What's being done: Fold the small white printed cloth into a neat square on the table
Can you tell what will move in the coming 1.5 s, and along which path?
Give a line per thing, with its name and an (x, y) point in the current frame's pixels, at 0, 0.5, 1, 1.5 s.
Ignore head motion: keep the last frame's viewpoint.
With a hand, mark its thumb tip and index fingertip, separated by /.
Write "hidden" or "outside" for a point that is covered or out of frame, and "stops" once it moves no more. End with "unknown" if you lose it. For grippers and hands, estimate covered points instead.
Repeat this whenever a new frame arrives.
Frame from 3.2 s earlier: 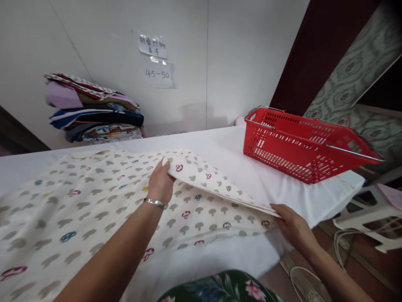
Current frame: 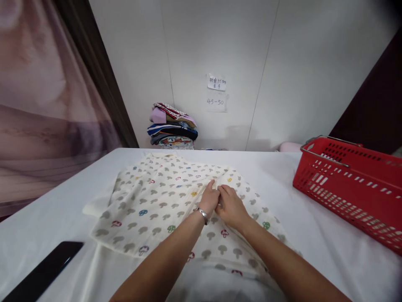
white mushroom-print cloth: (185, 210) (186, 210) (198, 212) (199, 210)
left hand: (221, 192)/(214, 180) (241, 190)/(236, 177) (222, 175)/(229, 168) (222, 188)/(232, 181)
right hand: (219, 203)/(215, 190) (256, 187)/(252, 179) (299, 183)/(295, 175) (310, 185)/(305, 176)

